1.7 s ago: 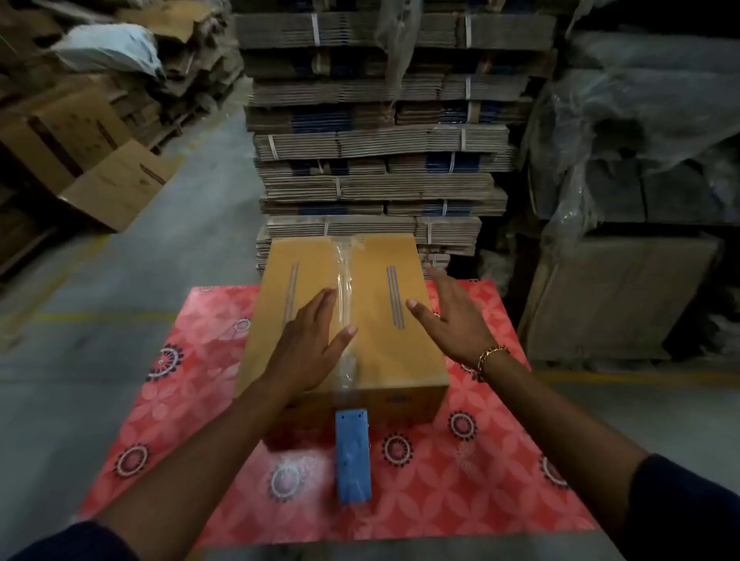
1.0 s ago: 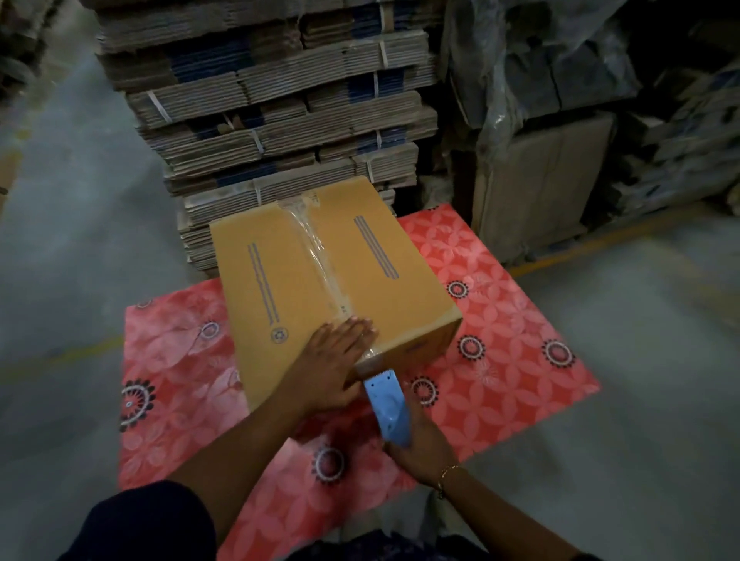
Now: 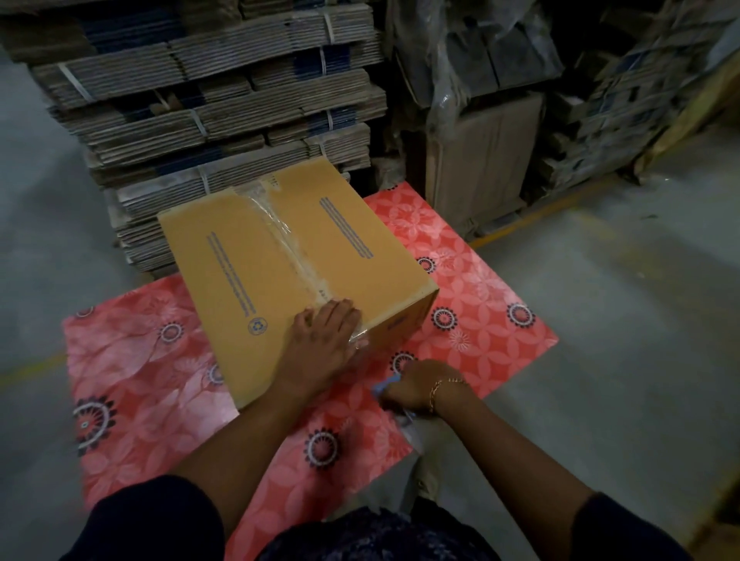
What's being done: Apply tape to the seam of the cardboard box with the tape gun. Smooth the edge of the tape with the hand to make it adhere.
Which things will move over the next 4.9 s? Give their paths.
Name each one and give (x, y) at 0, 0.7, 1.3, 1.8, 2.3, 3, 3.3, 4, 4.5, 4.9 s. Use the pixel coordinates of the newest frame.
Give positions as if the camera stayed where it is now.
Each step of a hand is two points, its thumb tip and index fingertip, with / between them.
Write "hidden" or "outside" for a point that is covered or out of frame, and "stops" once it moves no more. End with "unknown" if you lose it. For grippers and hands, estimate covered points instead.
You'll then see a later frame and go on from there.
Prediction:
blue tape gun with clear tape roll: (391, 390) (382, 405) stops
left hand: (359, 337)/(349, 313) (359, 341)/(352, 310) (357, 346)/(350, 310) (356, 345)/(358, 316) (348, 354)/(351, 350) (352, 352)/(342, 339) (350, 336)/(329, 307) (354, 339)/(328, 305) (355, 352)/(329, 304) (355, 338)/(327, 306)
right hand: (379, 396)/(397, 410) (395, 422)/(387, 396) (401, 359)/(403, 368) (372, 348)/(376, 360) (366, 344)/(370, 352) (383, 340)/(389, 338) (362, 329)/(355, 291) (368, 336)/(350, 298) (366, 340)/(346, 295) (366, 342)/(342, 295)

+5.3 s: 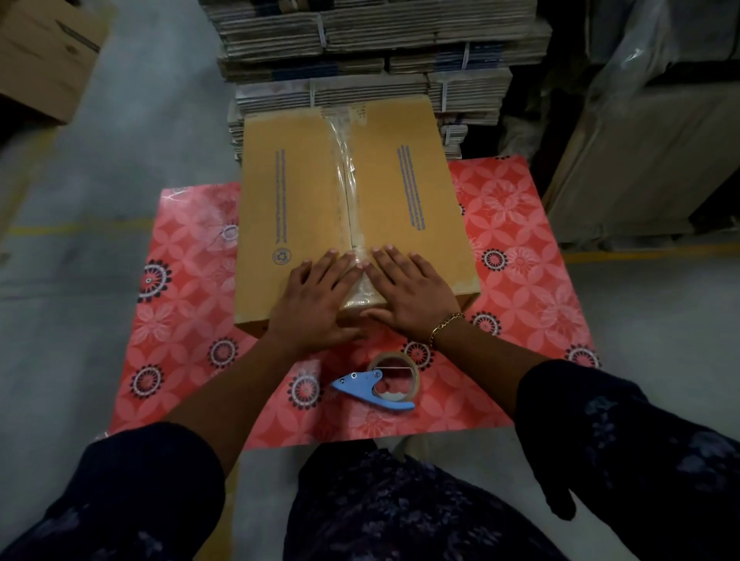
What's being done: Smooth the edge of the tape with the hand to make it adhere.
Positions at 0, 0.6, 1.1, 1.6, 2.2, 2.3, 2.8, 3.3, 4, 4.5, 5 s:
blue tape gun with clear tape roll: (380, 384) (380, 384) (380, 384) (380, 384) (372, 386) (371, 387) (373, 384) (361, 356) (394, 219) (366, 194) (363, 201)
left hand: (360, 323)/(352, 265) (363, 309)/(350, 266) (342, 327)/(352, 270) (346, 314)/(356, 261) (313, 388)/(295, 341) (309, 392)/(292, 351) (314, 396)/(305, 365) (345, 358)/(384, 383) (376, 221)/(435, 211) (345, 198)/(396, 186) (351, 197)/(395, 199)
right hand: (364, 308)/(370, 261) (369, 310)/(370, 261) (383, 312)/(369, 260) (387, 304)/(366, 258) (394, 403)/(385, 369) (388, 405)/(383, 371) (395, 414)/(381, 389) (403, 375)/(385, 362) (490, 306)/(480, 291) (426, 273)/(404, 294) (409, 286)/(404, 299)

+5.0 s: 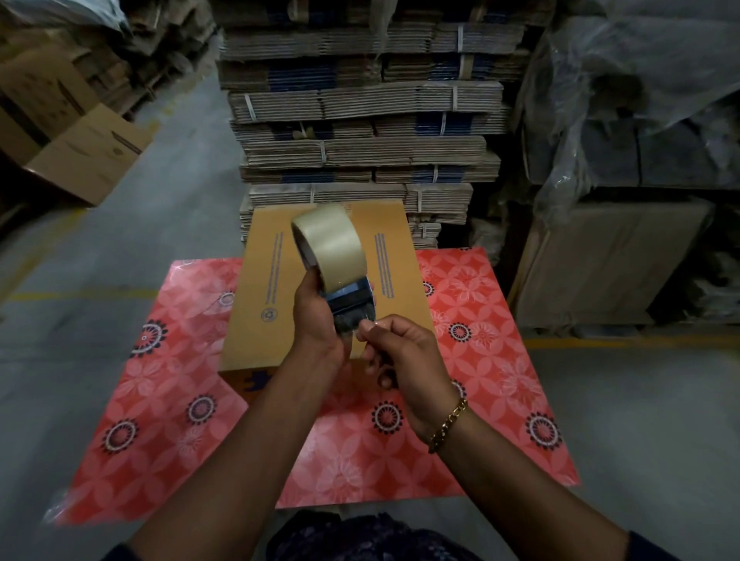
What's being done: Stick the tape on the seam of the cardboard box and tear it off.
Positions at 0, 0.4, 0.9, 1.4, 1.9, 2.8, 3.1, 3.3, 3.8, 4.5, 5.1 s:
blue tape gun with clear tape roll: (336, 267) (340, 278) (387, 309) stops
left hand: (326, 263)/(360, 267) (338, 275)/(361, 278) (375, 310)/(373, 302) (362, 354)/(370, 331) (389, 375)/(390, 376) (393, 376)/(391, 376) (397, 369)/(390, 377) (397, 370)/(387, 376) (399, 366)/(388, 374) (404, 356)/(402, 369) (397, 362)/(406, 368)
right hand: (362, 326)/(359, 338) (383, 374)/(386, 389) (408, 383)/(412, 394) (402, 379)/(406, 392) (420, 362)/(407, 386) (416, 370)/(414, 372) (416, 369)/(413, 373) (414, 364)/(415, 357) (401, 360)/(403, 372) (405, 358)/(405, 370) (408, 359)/(403, 375)

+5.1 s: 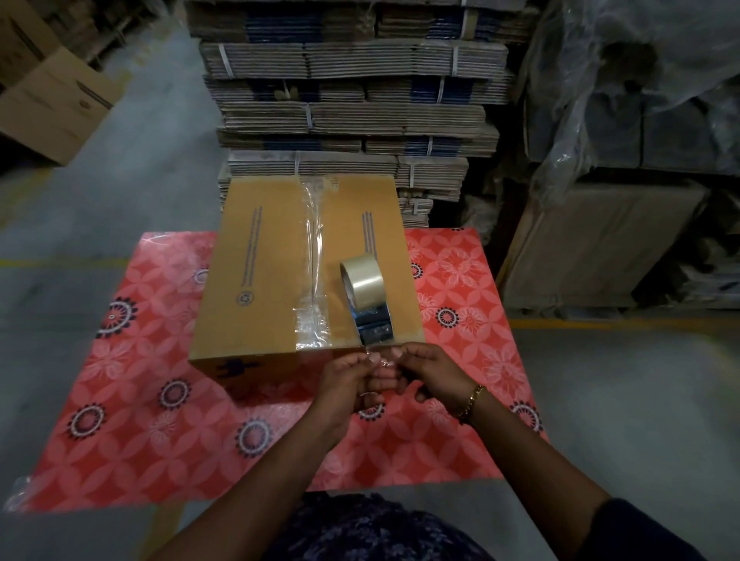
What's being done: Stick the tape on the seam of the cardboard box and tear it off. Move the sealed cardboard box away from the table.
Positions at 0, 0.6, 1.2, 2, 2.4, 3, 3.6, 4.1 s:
brown cardboard box: (310, 275) (310, 275) (310, 275) (310, 275) (310, 275) (314, 268) (252, 268) (238, 277)
blue tape gun with clear tape roll: (367, 300) (367, 300) (367, 300) (466, 323) (451, 328) stops
left hand: (380, 356)/(389, 363) (385, 358)/(394, 372) (346, 362)/(350, 371) (348, 323)/(340, 302) (349, 322)/(340, 301) (223, 298)/(203, 299) (147, 298)/(130, 301) (248, 310)/(235, 295)
right hand: (391, 352)/(386, 368) (387, 354)/(387, 373) (384, 312)/(398, 293) (464, 316)/(475, 323) (456, 328)/(450, 337) (387, 287)/(402, 281) (319, 294)/(338, 281) (378, 336)/(380, 339)

